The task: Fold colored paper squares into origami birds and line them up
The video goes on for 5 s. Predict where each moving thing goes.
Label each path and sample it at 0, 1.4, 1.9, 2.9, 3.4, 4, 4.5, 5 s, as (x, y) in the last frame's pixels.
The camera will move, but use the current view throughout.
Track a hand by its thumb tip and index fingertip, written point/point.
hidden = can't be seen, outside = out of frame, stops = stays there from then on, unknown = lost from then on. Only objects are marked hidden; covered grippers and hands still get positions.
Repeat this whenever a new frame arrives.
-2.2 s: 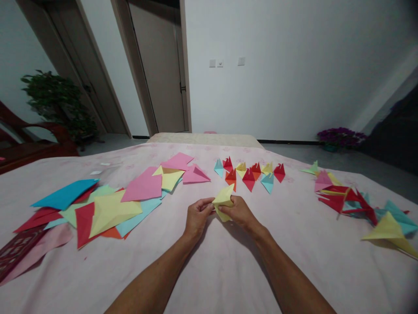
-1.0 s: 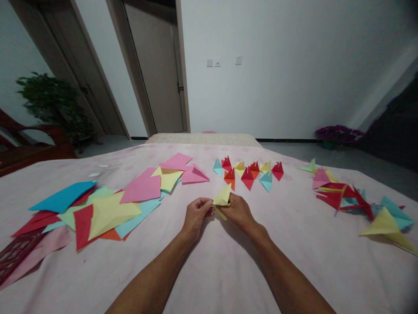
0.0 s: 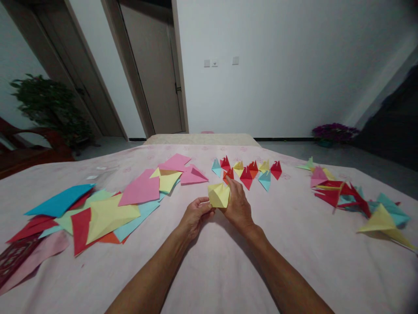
yellow origami paper: (219, 195) (210, 197) (211, 194) (211, 196) (211, 195) (213, 197) stops
left hand: (214, 204)/(210, 200) (209, 199)/(210, 198) (210, 199)/(209, 198) (207, 198)/(210, 196) (206, 197)/(210, 197) (209, 200)/(212, 199) stops
right hand: (221, 199)/(226, 177) (216, 198)/(221, 187) (219, 198)/(223, 188) (222, 206)/(216, 192) (222, 204)/(217, 189) (224, 207)/(215, 183) (224, 203)/(218, 188) (224, 200)/(219, 188)

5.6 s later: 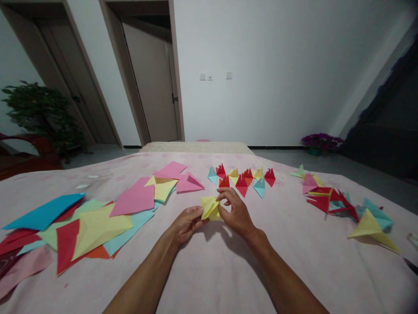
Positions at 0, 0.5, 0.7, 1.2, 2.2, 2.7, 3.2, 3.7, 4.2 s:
yellow origami paper: (210, 208) (209, 206) (208, 206) (208, 203) (211, 205) (209, 205) (209, 200) stops
right hand: (224, 207)/(217, 201) (215, 215)/(213, 209) (214, 213)/(214, 211) (212, 214)/(212, 212) (215, 213)/(214, 213) (210, 210)/(213, 203) (212, 212)/(213, 209) (211, 211)/(209, 209) (214, 208)/(213, 207)

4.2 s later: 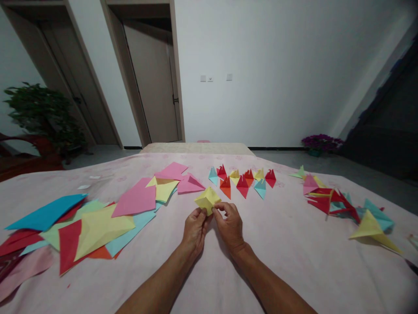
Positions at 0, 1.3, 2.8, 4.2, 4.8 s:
right hand: (216, 209)/(215, 208) (213, 208)/(212, 208) (217, 206)/(223, 200) (222, 205)/(218, 194) (217, 211)/(216, 211)

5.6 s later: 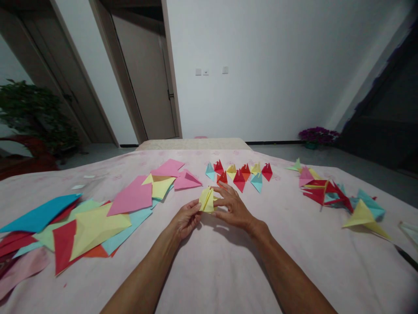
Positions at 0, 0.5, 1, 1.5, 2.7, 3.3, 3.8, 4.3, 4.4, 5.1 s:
right hand: (213, 215)/(210, 208) (214, 214)/(209, 211) (213, 202)/(212, 204) (215, 199)/(214, 196) (211, 204)/(207, 197) (211, 200)/(218, 185) (215, 198)/(221, 186) (207, 206)/(212, 193) (207, 206)/(212, 194) (210, 205)/(210, 205)

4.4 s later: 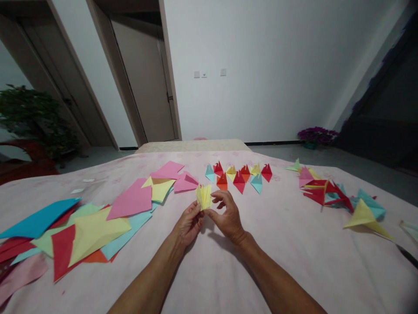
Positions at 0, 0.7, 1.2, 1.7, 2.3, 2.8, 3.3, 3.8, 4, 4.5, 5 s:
yellow origami paper: (204, 197) (206, 199) (204, 198) (206, 202) (204, 198) (200, 200) (207, 203) (207, 204) (205, 206) (207, 200) (202, 202)
left hand: (203, 205)/(203, 200) (203, 206)/(203, 203) (205, 205)/(204, 206) (209, 210)/(210, 208) (208, 209)/(209, 206) (206, 207)/(207, 205) (206, 208)/(203, 203) (211, 214)/(209, 203) (206, 206)/(205, 203) (204, 204)/(205, 204) (197, 201)/(200, 203)
right hand: (207, 208)/(212, 197) (210, 208)/(210, 208) (213, 201)/(211, 204) (214, 202)/(215, 201) (207, 208)/(205, 205) (211, 207)/(207, 198) (214, 200)/(213, 202) (210, 203)/(209, 203) (213, 203)/(211, 201) (213, 204)/(214, 193) (211, 210)/(206, 206)

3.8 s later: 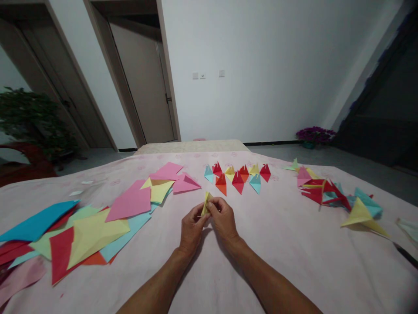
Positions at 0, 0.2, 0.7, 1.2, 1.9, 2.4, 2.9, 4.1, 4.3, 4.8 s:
left hand: (210, 214)/(208, 203) (204, 206)/(204, 204) (203, 205)/(204, 204) (196, 202)/(198, 203) (198, 204)/(200, 208) (200, 204)/(203, 207) (203, 206)/(205, 206) stops
right hand: (209, 204)/(208, 204) (211, 203)/(210, 202) (211, 204)/(213, 194) (209, 211)/(205, 206) (209, 209)/(207, 211) (207, 210)/(208, 213) (207, 207)/(212, 201) (210, 208)/(205, 206) (210, 206)/(208, 205) (209, 205)/(209, 209)

